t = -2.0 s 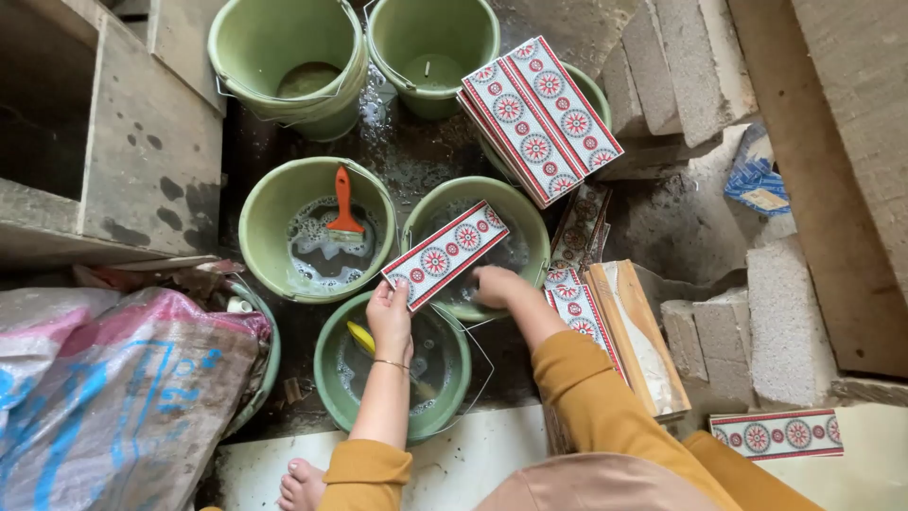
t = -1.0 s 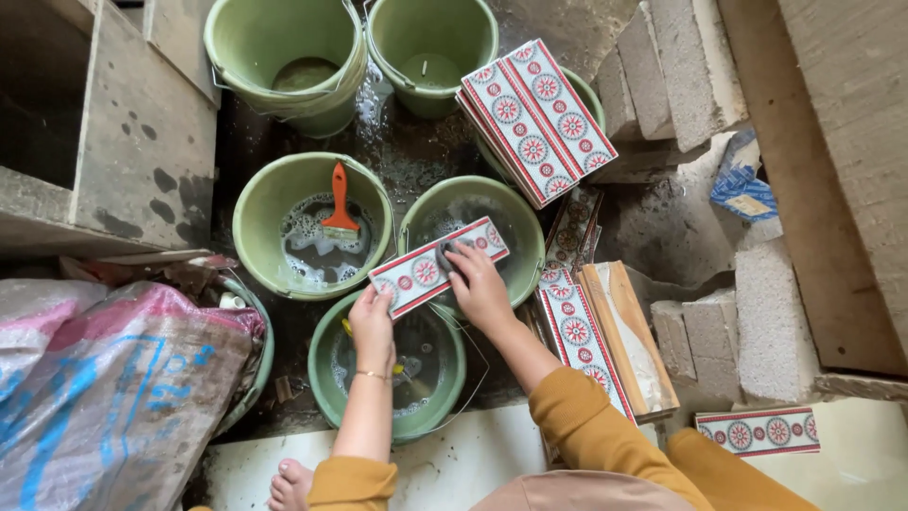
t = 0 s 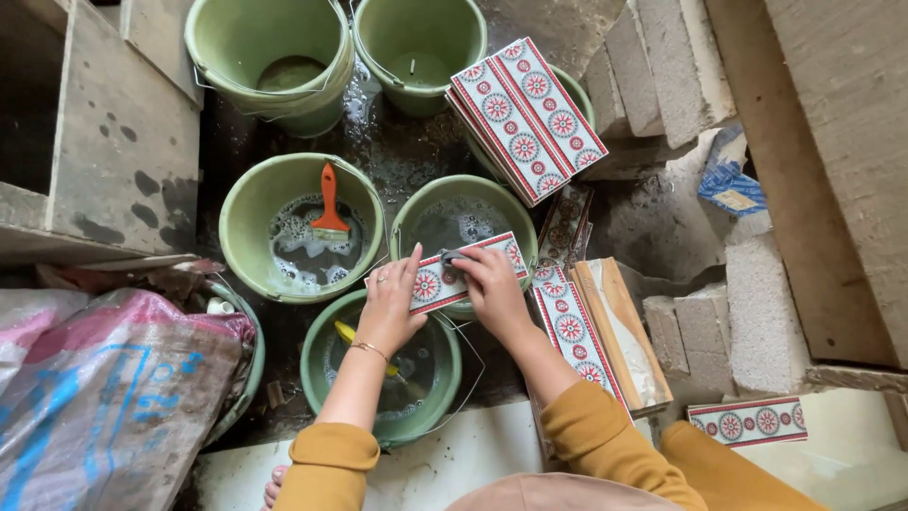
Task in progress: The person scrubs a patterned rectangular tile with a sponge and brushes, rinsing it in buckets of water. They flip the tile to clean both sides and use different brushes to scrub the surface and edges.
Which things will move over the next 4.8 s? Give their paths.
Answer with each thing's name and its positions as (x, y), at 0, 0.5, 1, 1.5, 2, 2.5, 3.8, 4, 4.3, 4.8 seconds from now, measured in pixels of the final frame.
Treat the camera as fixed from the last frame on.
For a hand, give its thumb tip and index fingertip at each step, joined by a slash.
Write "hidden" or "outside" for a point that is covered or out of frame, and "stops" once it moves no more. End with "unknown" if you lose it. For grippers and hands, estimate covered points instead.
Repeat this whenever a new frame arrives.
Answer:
red and white patterned tile: (451, 275) (474, 252) (469, 255) (467, 257) (462, 256) (462, 255) (471, 252) (473, 251) (465, 254) (467, 256)
gray scouring sponge: (454, 263) (473, 236) (496, 222) (486, 228) (516, 221) (508, 219) hidden hidden (512, 221) (467, 224)
left hand: (421, 319)/(418, 246) (459, 301)/(436, 227) (457, 299)/(434, 227) (447, 307)/(412, 233) (447, 308)/(410, 234) (447, 306)/(411, 232) (429, 298)/(400, 237) (437, 306)/(403, 234) (445, 307)/(422, 237) (444, 307)/(418, 237)
right hand: (467, 273)/(452, 266) (489, 247)/(472, 237) (501, 244)/(490, 225) (491, 249)/(474, 232) (521, 245)/(513, 226) (509, 244)/(499, 229) (422, 294)/(405, 285) (436, 300)/(418, 298) (520, 247)/(508, 230) (473, 246)/(462, 232)

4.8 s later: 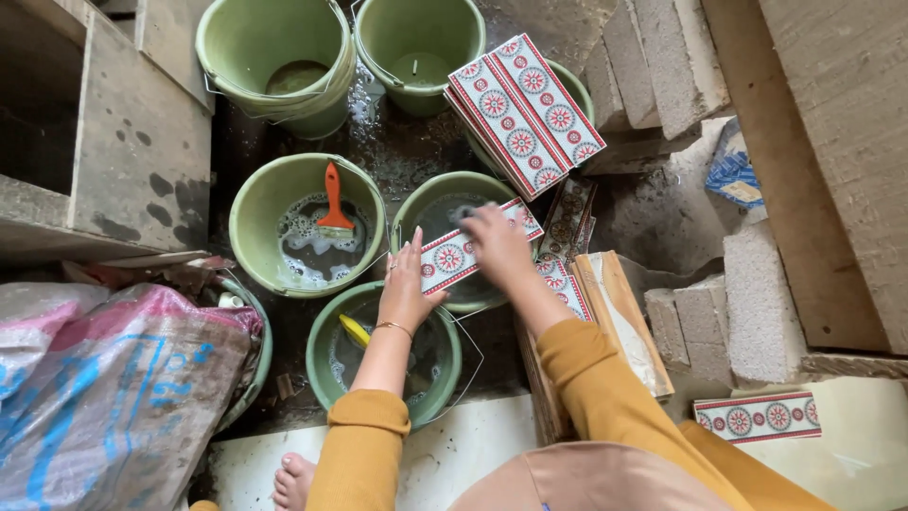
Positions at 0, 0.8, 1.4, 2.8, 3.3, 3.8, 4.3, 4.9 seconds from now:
gray scouring sponge: (467, 217) (448, 240) (435, 256) hidden (489, 216) (449, 254) (442, 249) (433, 242)
right hand: (473, 238)/(462, 225) (466, 288)/(476, 285) (440, 281)/(427, 253) (421, 297)/(408, 291) (500, 238)/(481, 219) (462, 272)/(443, 255) (438, 288)/(416, 273) (446, 264)/(423, 248)

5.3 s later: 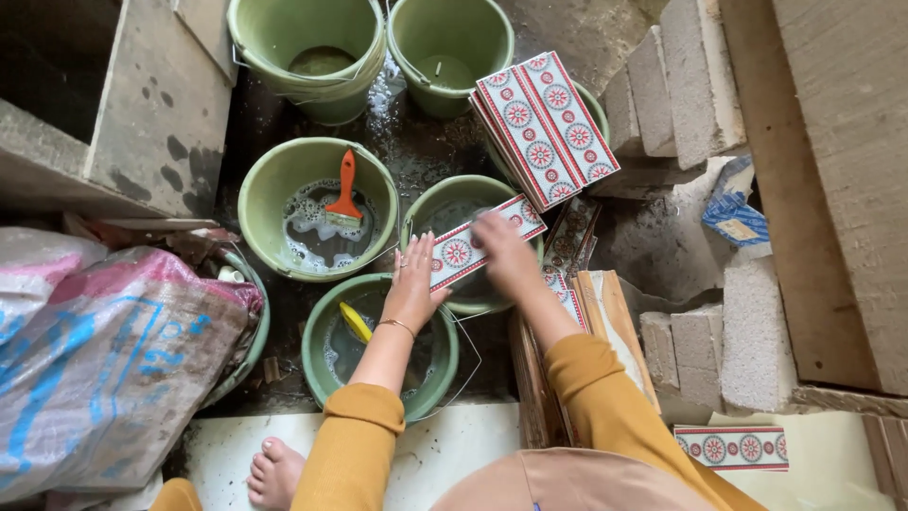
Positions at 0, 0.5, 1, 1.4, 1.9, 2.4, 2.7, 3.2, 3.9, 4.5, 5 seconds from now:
red and white patterned tile: (475, 243) (476, 242) (473, 242) (475, 241) (475, 244) (476, 239) (474, 224) (459, 233) (457, 237) (459, 239) (467, 237)
gray scouring sponge: (482, 220) (440, 255) (482, 232) (434, 245) (464, 219) (478, 264) (474, 254) (467, 237) (458, 215) (501, 191) (443, 245)
left hand: (448, 296)/(430, 235) (445, 293)/(425, 229) (489, 297)/(475, 253) (483, 313)/(468, 279) (479, 315)/(466, 285) (452, 273)/(458, 242) (442, 254)/(447, 243) (426, 263)/(421, 238) (443, 296)/(411, 230) (442, 298)/(414, 229) (441, 299)/(407, 227)
right hand: (496, 247)/(471, 228) (453, 275)/(432, 261) (498, 254)/(472, 242) (451, 262)/(428, 255) (475, 238)/(455, 227) (494, 288)/(473, 275) (486, 288)/(477, 281) (465, 289)/(472, 285) (453, 232)/(449, 225) (504, 207)/(499, 191) (455, 259)/(442, 253)

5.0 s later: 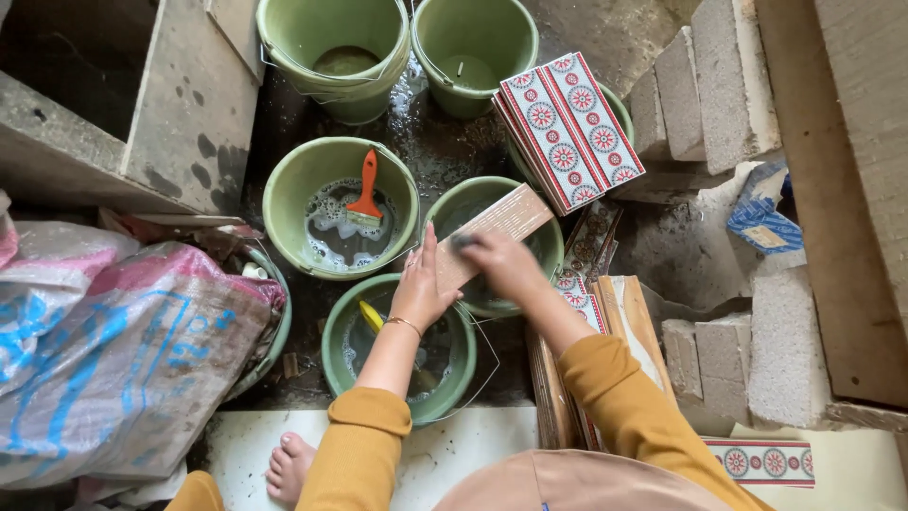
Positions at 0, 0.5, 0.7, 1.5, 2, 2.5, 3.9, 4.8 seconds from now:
gray scouring sponge: (463, 244) (441, 276) (455, 246) (528, 231) (514, 245) (498, 260) (458, 249) (429, 367)
left hand: (459, 298)/(427, 226) (457, 299)/(426, 226) (460, 295)/(429, 225) (461, 297)/(435, 228) (462, 294)/(433, 226) (461, 294)/(432, 227) (464, 297)/(435, 229) (463, 283)/(453, 253)
right hand: (474, 259)/(461, 252) (450, 291)/(432, 284) (477, 259)/(460, 252) (529, 257)/(526, 239) (501, 278)/(516, 269) (502, 268)/(496, 246) (468, 283)/(443, 270) (440, 387)/(427, 375)

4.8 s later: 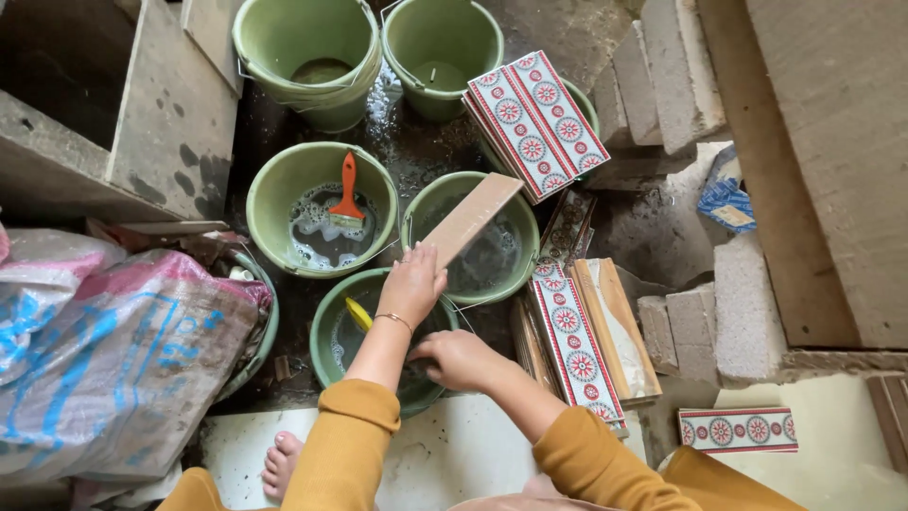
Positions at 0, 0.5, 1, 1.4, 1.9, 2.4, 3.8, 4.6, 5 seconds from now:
red and white patterned tile: (464, 224) (468, 224) (498, 211) (488, 164) (497, 133) (528, 111) (518, 125) stops
gray scouring sponge: (420, 363) (410, 333) stops
left hand: (445, 275)/(434, 248) (427, 261)/(430, 251) (440, 271)/(445, 256) (464, 251)/(474, 234) (516, 210)/(512, 197) (546, 170)/(538, 166) (528, 201)/(517, 167) (556, 344)/(541, 311) (562, 349)/(553, 330)
right hand: (426, 372)/(414, 361) (462, 344)/(449, 325) (536, 269)/(534, 242) (539, 248)/(532, 214) (517, 225)/(534, 157) (541, 189)/(548, 127) (530, 194)/(544, 151) (545, 291)/(549, 283) (558, 279)/(567, 271)

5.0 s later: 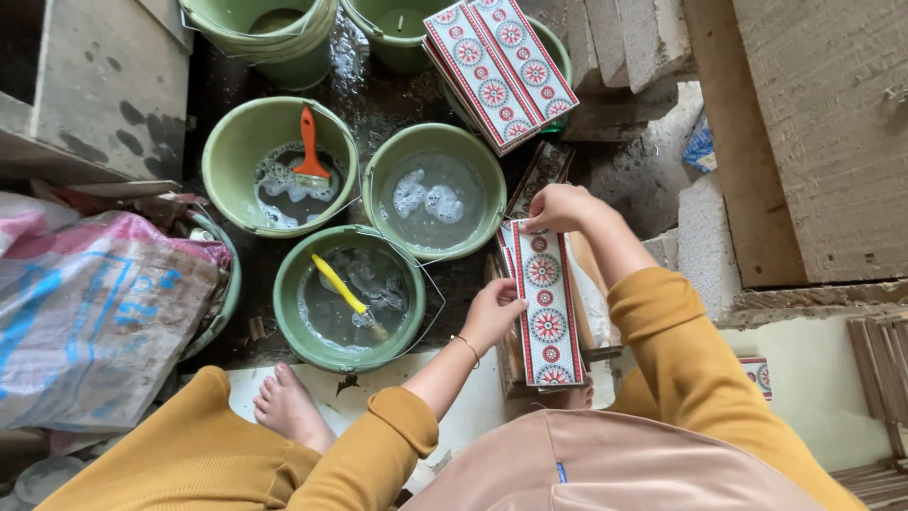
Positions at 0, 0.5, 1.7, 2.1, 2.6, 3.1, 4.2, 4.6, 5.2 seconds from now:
red and white patterned tile: (545, 302) (389, 165) (199, 152) (179, 140) (180, 140) (215, 154) (268, 159) stops
orange-handled paintbrush: (309, 153) (309, 153) (335, 189) (279, 157) (292, 154) (310, 173) (288, 157) (277, 165) (230, 182)
left hand: (525, 303)/(518, 285) (411, 182)/(414, 135) (225, 167)/(230, 151) (212, 158)/(227, 145) (213, 169)/(231, 147) (215, 179)/(212, 162) (249, 205)/(246, 205) (267, 216)/(229, 208) (266, 226)/(240, 206)
right hand: (519, 231)/(529, 223) (398, 162)/(407, 148) (338, 176)/(342, 174) (297, 180)/(281, 151) (304, 172)/(290, 150) (323, 183)/(303, 155) (305, 145)/(303, 140) (289, 155)/(287, 150) (239, 166)/(232, 164)

